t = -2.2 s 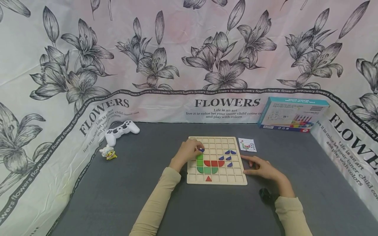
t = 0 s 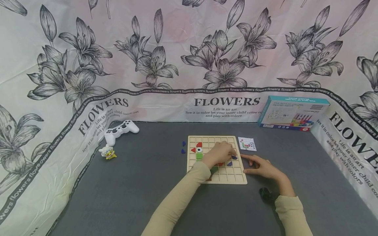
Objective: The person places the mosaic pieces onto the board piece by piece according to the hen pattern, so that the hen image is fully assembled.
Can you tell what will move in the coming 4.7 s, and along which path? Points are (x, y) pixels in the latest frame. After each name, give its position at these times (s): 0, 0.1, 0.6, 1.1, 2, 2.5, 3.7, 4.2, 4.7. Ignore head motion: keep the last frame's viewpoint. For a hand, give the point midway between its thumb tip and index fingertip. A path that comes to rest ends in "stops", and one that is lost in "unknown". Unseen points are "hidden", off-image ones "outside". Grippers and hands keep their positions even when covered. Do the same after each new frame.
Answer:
blue mosaic piece: (183, 151) (183, 151) (183, 151) (183, 152) (183, 152) (186, 151) (218, 165) (233, 162) (237, 163)
left hand: (237, 155) (236, 155) (223, 153) (203, 149) (187, 152) (190, 152) (222, 165) (236, 163) (240, 162)

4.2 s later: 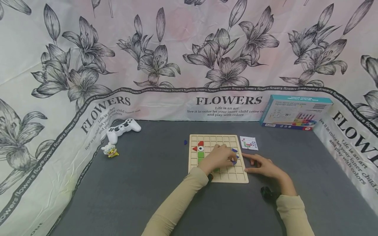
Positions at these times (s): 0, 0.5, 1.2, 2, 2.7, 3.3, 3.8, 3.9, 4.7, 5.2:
blue mosaic piece: (185, 142) (185, 142) (185, 142) (185, 142) (185, 142) (185, 142) (186, 142) (187, 143) (207, 152) (225, 162)
left hand: (237, 162) (241, 161) (238, 160) (212, 150) (188, 143) (189, 142) (191, 143) (192, 143) (212, 153) (229, 163)

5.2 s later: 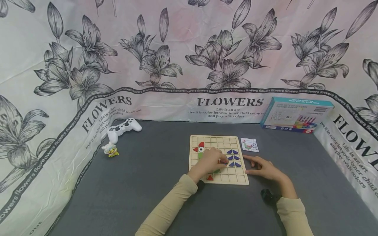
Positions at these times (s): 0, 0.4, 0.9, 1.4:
blue mosaic piece: (226, 163) (236, 168) (241, 171) (239, 171)
left hand: (230, 164) (240, 170) (245, 172) (243, 173)

